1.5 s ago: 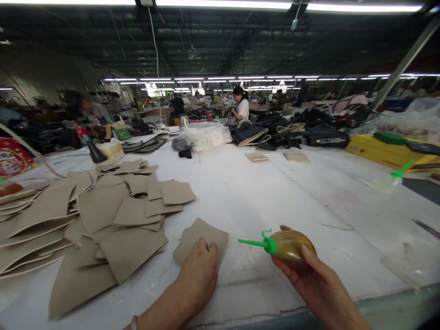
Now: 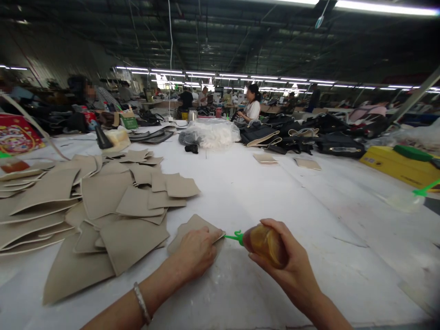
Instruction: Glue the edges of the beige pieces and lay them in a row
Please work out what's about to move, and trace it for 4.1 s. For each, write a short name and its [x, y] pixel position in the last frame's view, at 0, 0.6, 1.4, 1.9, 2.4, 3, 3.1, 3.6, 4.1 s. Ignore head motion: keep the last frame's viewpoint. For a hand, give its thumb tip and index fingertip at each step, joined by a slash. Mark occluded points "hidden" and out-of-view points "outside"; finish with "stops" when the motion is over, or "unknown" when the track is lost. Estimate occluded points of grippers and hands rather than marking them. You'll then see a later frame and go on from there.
glue bottle with green nozzle: [264, 244] [258, 244] [258, 251] [258, 260] [261, 259] [264, 256] [265, 256] [266, 249] [270, 245]
left hand: [208, 245]/[224, 236] [212, 247]/[222, 234] [211, 252]/[218, 236] [212, 256]/[218, 239] [212, 256]/[219, 240] [212, 255]/[219, 239] [211, 253]/[220, 239] [213, 252]/[225, 239] [214, 248]/[224, 238]
right hand: [253, 250]/[262, 224] [248, 247]/[254, 225] [252, 252]/[259, 229] [250, 264]/[255, 238] [252, 272]/[258, 244] [257, 267]/[263, 241] [259, 266]/[265, 241] [259, 259]/[264, 236] [261, 255]/[267, 234]

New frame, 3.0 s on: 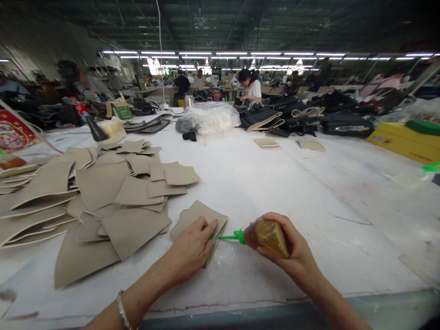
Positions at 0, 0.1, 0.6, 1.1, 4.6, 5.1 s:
glue bottle with green nozzle: [265, 237] [266, 237] [267, 231] [271, 227] hidden [329, 244]
beige piece: [199, 226] [199, 227] [198, 226] [198, 226] [270, 143] [270, 143]
beige piece: [181, 174] [181, 174] [181, 174] [181, 174] [193, 208] [212, 233]
left hand: [213, 239]/[219, 223] [211, 237]/[221, 223] [213, 236]/[225, 223] [214, 232]/[225, 222] [212, 213]/[214, 213] [227, 264]/[227, 245]
right hand: [258, 248]/[264, 223] [260, 247]/[266, 222] [260, 240]/[265, 217] [262, 236]/[268, 216] unknown

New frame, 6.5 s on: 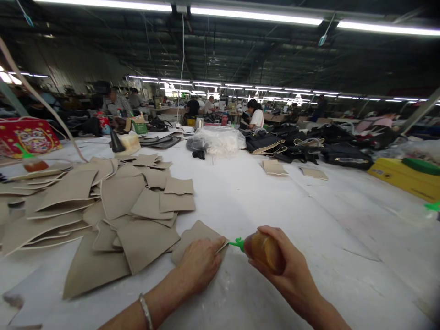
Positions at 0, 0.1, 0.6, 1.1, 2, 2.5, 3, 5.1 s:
glue bottle with green nozzle: [263, 250] [265, 253] [270, 249] [266, 266] [263, 283] [270, 269] [269, 268] hidden
beige piece: [199, 244] [199, 245] [200, 244] [202, 248] [202, 251] [204, 250] [205, 248] [299, 166]
left hand: [216, 254]/[227, 243] [217, 254]/[226, 243] [218, 255]/[227, 241] [216, 257]/[225, 240] [217, 260]/[223, 242] [218, 259]/[223, 242] [219, 257]/[226, 243] [297, 165]/[295, 168]
right hand: [254, 259]/[261, 234] [255, 259]/[261, 234] [261, 254]/[268, 232] [260, 266]/[265, 241] [259, 287]/[263, 257] [262, 282]/[268, 254] [265, 269]/[270, 244] unknown

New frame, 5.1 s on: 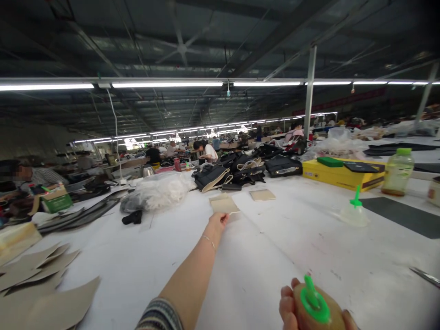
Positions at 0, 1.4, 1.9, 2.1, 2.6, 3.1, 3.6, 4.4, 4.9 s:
beige piece: [225, 206] [215, 214] stops

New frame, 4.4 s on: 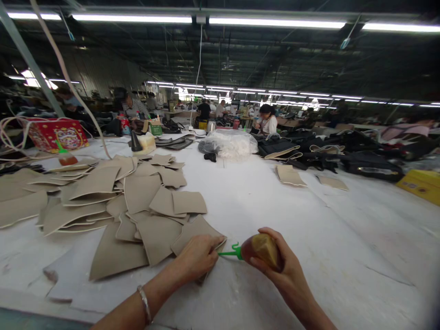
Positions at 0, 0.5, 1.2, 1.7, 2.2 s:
glue bottle with green nozzle: [261, 252] [261, 251] [254, 274] [260, 267] [267, 248]
left hand: [214, 252]/[227, 246] [213, 251]/[226, 239] stops
right hand: [254, 253]/[261, 231] [254, 258]/[262, 235] [249, 280]/[256, 249] [253, 278]/[259, 249] [261, 255]/[269, 235]

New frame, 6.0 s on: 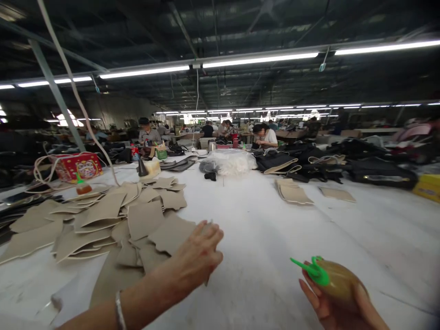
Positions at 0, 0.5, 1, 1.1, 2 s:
glue bottle with green nozzle: [338, 283] [321, 295] [323, 302] [310, 296] [251, 279]
beige piece: [203, 252] [223, 281] [212, 273] [209, 274] [197, 271]
left hand: [213, 256]/[219, 265] [232, 321]/[236, 294] [219, 285]/[229, 280] [216, 281]/[230, 275] [210, 283]/[220, 268]
right hand: [348, 281]/[330, 265] [329, 294]/[316, 275] [322, 303]/[321, 273] [310, 300]/[314, 269] [244, 286]/[249, 257]

